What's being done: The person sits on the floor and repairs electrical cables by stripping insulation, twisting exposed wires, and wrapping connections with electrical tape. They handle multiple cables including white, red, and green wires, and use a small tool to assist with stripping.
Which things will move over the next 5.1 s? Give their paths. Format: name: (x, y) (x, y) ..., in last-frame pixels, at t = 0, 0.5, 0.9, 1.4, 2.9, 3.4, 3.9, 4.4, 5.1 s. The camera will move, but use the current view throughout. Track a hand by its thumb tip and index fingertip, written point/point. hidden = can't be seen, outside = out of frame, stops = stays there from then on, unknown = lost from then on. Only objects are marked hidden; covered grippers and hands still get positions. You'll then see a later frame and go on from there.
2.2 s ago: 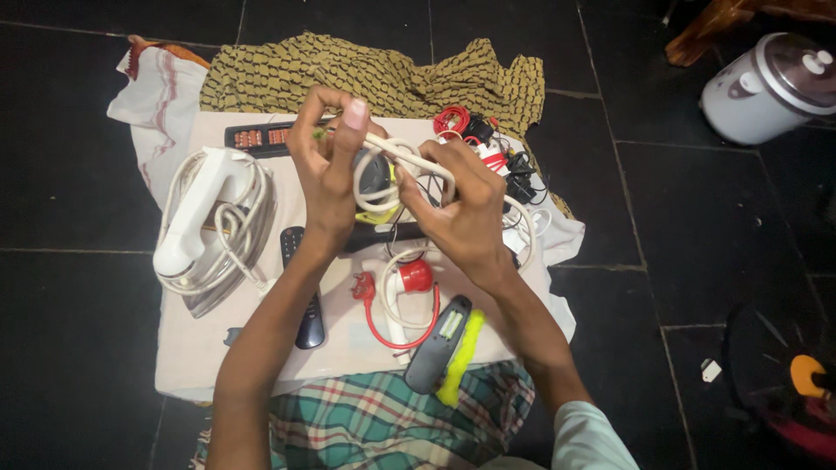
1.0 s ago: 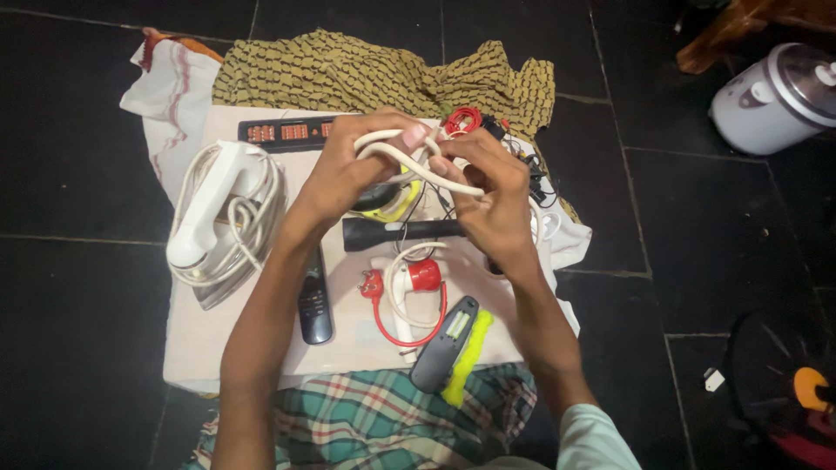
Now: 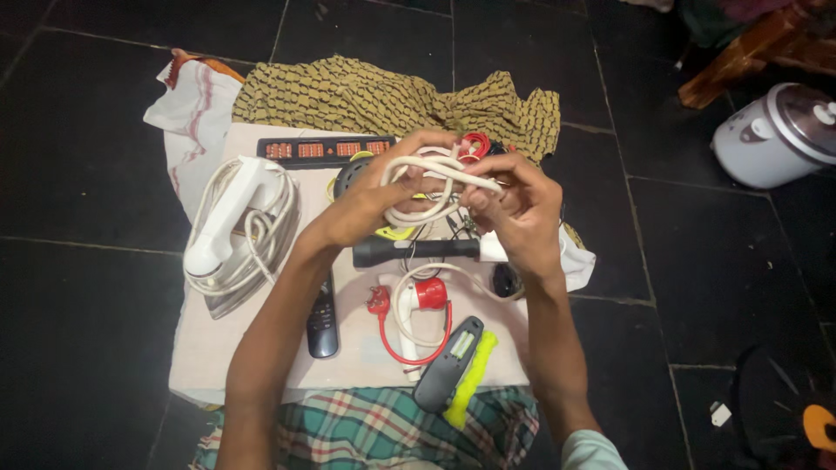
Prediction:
thick white coiled cable: (426, 179) (418, 170) (394, 168) (389, 168) (444, 164) (447, 178) (441, 184) (448, 190) (421, 183)
left hand: (427, 169)/(457, 143) (387, 139)/(448, 140) (357, 128)/(393, 122) (355, 127)/(377, 121) (420, 179)/(429, 168) (418, 167)/(432, 163) (407, 147)/(422, 190) (425, 160)/(436, 192) (393, 137)/(391, 187)
right hand: (470, 193)/(473, 169) (495, 158)/(472, 168) (456, 171)/(440, 182) (453, 169)/(433, 183) (486, 172)/(471, 175) (475, 170)/(453, 155) (493, 162)/(458, 184) (484, 167)/(465, 170) (459, 172)/(442, 152)

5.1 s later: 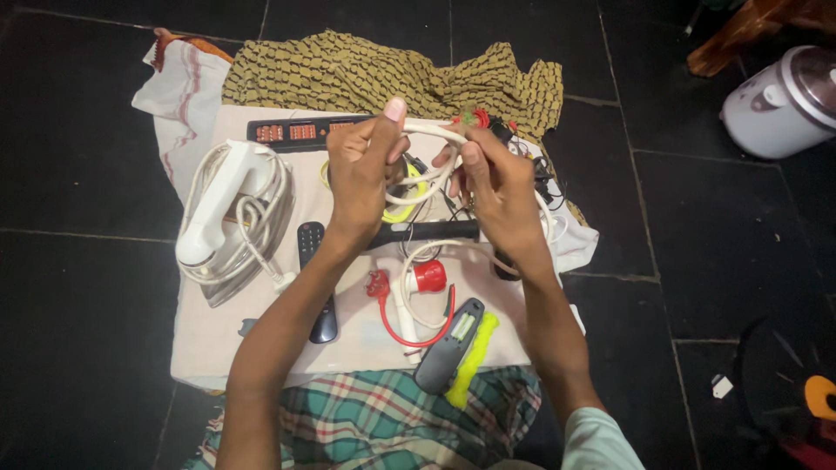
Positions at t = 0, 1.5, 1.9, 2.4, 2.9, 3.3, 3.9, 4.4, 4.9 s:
thick white coiled cable: (422, 159) (434, 214) (431, 210) (429, 189) (433, 195) (415, 178) (411, 172) (414, 173) (422, 201)
left hand: (392, 110)/(390, 165) (469, 170)/(426, 175) (466, 170)/(418, 173) (434, 135)/(412, 165) (416, 134)/(401, 171) (374, 101)/(378, 175) (362, 97)/(381, 166) (353, 112)/(381, 166) (444, 173)/(412, 185)
right hand: (461, 148)/(444, 127) (447, 218)/(450, 211) (445, 216)/(451, 212) (435, 201)/(436, 174) (424, 217)/(426, 182) (415, 199)/(422, 175) (427, 198)/(413, 195) (441, 191)/(427, 172) (443, 204)/(433, 185)

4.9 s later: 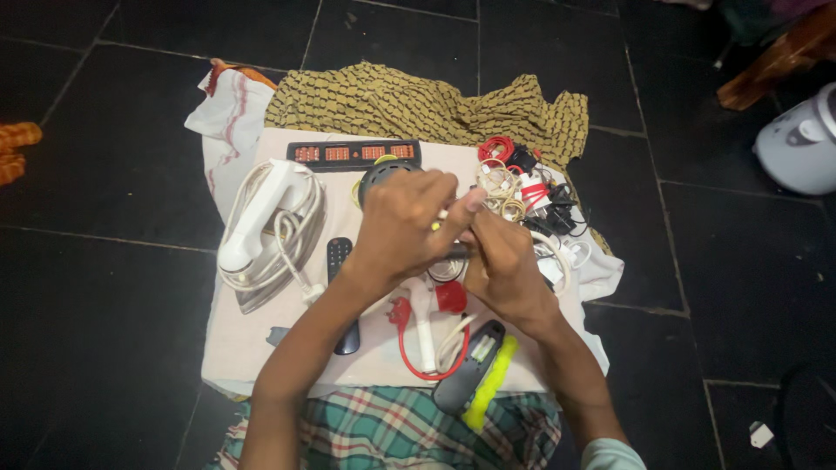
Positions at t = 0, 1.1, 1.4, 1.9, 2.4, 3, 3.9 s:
thick white coiled cable: (451, 225) (441, 217) (451, 240) (448, 236) (420, 230) (428, 228) (471, 206)
left hand: (473, 199)/(442, 210) (420, 160)/(416, 189) (474, 213)/(438, 225) (420, 177)/(418, 217) (353, 161)/(378, 227) (372, 153)/(372, 217) (499, 214)/(482, 175)
right hand: (470, 228)/(461, 211) (459, 239)/(447, 216) (465, 249)/(460, 230) (458, 249)/(466, 216) (430, 250)/(460, 203) (443, 237)/(447, 210) (496, 222)/(485, 206)

